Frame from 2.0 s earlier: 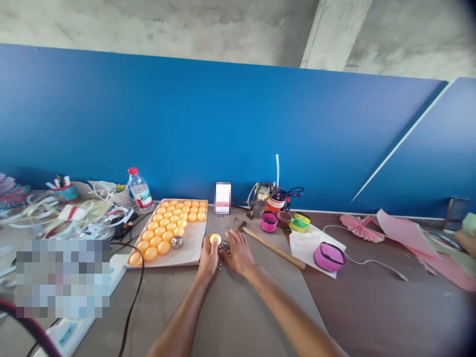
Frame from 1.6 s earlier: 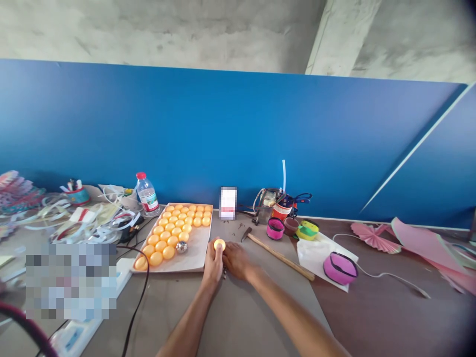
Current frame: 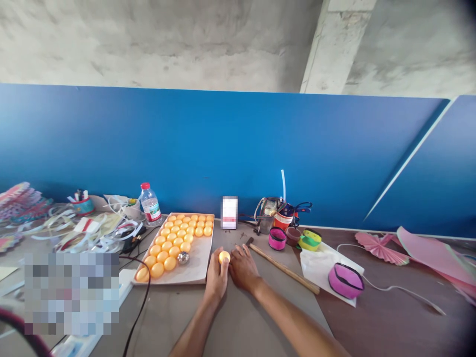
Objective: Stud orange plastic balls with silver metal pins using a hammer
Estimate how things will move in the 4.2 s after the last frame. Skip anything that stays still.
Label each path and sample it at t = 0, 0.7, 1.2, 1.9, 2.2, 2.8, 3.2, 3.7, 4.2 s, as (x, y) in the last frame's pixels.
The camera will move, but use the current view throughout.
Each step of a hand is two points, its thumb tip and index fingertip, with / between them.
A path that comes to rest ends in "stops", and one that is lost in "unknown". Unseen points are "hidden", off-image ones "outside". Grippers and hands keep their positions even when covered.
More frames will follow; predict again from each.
orange plastic ball: (224, 258) (230, 262) (232, 261) (228, 261) (227, 257) (234, 254) (230, 254) (229, 252) (230, 249)
left hand: (225, 258)/(223, 249) (231, 261)/(230, 253) (232, 262)/(233, 254) (228, 259)/(227, 251) (229, 254)/(226, 249) (236, 251)/(235, 247) (234, 256)/(229, 249) (234, 257)/(229, 245) (230, 251)/(230, 245)
right hand: (229, 264)/(227, 257) (254, 264)/(251, 258) (247, 263)/(244, 255) (252, 252)/(242, 250) (251, 250)/(241, 248) (249, 253)/(244, 250) (244, 266)/(241, 261) (247, 255)/(245, 258) (248, 253)/(247, 254)

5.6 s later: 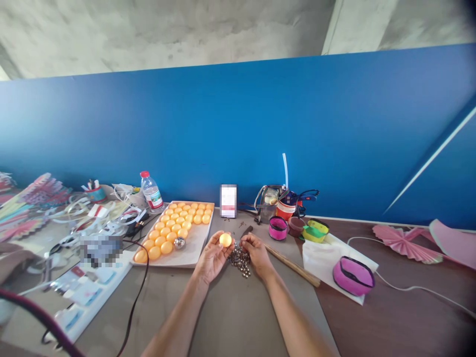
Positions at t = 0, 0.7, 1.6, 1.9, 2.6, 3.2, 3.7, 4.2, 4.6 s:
orange plastic ball: (225, 240) (227, 240) (229, 241) (231, 242) (232, 243) (233, 246) (233, 246) (234, 247) (226, 239)
left hand: (223, 244)/(222, 233) (227, 244)/(229, 235) (227, 242)/(230, 238) (228, 243)/(232, 239) (230, 243)/(233, 240) (231, 245)/(235, 243) (231, 245)/(236, 242) (233, 246)/(237, 243) (223, 240)/(226, 234)
right hand: (242, 241)/(243, 243) (243, 242)/(244, 242) (242, 242)/(242, 240) (240, 244)/(241, 244) (240, 245)/(241, 245) (240, 248)/(242, 248) (240, 248)/(243, 249) (239, 248)/(243, 249) (252, 239)/(253, 239)

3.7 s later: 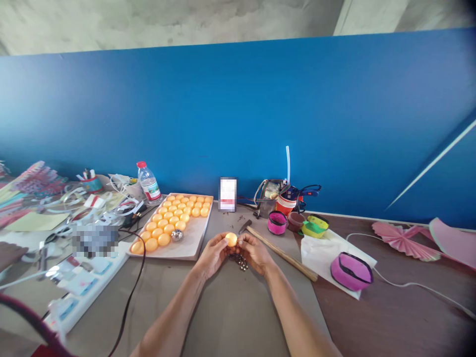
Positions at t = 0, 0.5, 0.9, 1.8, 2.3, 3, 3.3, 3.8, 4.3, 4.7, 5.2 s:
orange plastic ball: (231, 240) (231, 241) (224, 233) (223, 233) (220, 232) (219, 232) (217, 232) (221, 235) stops
wooden-handled hammer: (280, 252) (280, 252) (280, 252) (274, 250) (263, 243) (260, 240) (275, 240) (286, 247) (280, 249) stops
left hand: (229, 239)/(234, 236) (231, 240)/(235, 237) (221, 234)/(224, 227) (223, 235)/(225, 228) (221, 234)/(222, 226) (220, 233)/(221, 226) (219, 232)/(220, 227) (222, 234)/(225, 231) stops
right hand: (238, 242)/(241, 243) (237, 242)/(241, 243) (250, 233)/(251, 234) (259, 237)/(255, 233) (252, 237)/(247, 231) (249, 238)/(243, 231) (262, 232)/(259, 226) (267, 237)/(263, 231) (267, 238)/(265, 242) (273, 257)/(269, 258) (247, 244)/(246, 240)

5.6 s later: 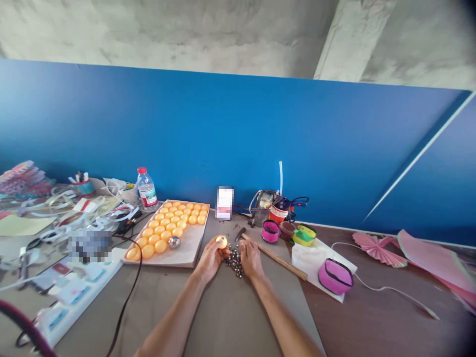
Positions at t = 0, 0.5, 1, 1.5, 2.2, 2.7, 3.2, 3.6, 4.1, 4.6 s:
right hand: (243, 243)/(239, 244) (240, 247)/(235, 249) (240, 235)/(240, 234) (235, 240)/(234, 241) (230, 242)/(231, 242) (230, 243)/(231, 243) (230, 243)/(231, 245) (229, 243)/(231, 246) (230, 243)/(232, 245) (239, 240)/(238, 241)

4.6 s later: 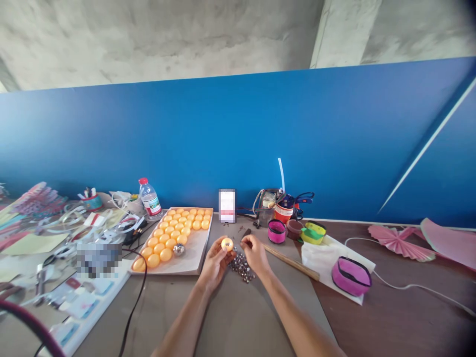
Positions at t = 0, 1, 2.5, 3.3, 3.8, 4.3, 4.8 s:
wooden-handled hammer: (281, 257) (262, 247) (282, 255) (274, 267) stops
right hand: (243, 243)/(243, 245) (251, 243)/(246, 239) (263, 246)/(261, 244) (272, 245)/(277, 245) (253, 254)/(245, 256) (251, 258)/(243, 257) (249, 248)/(247, 248)

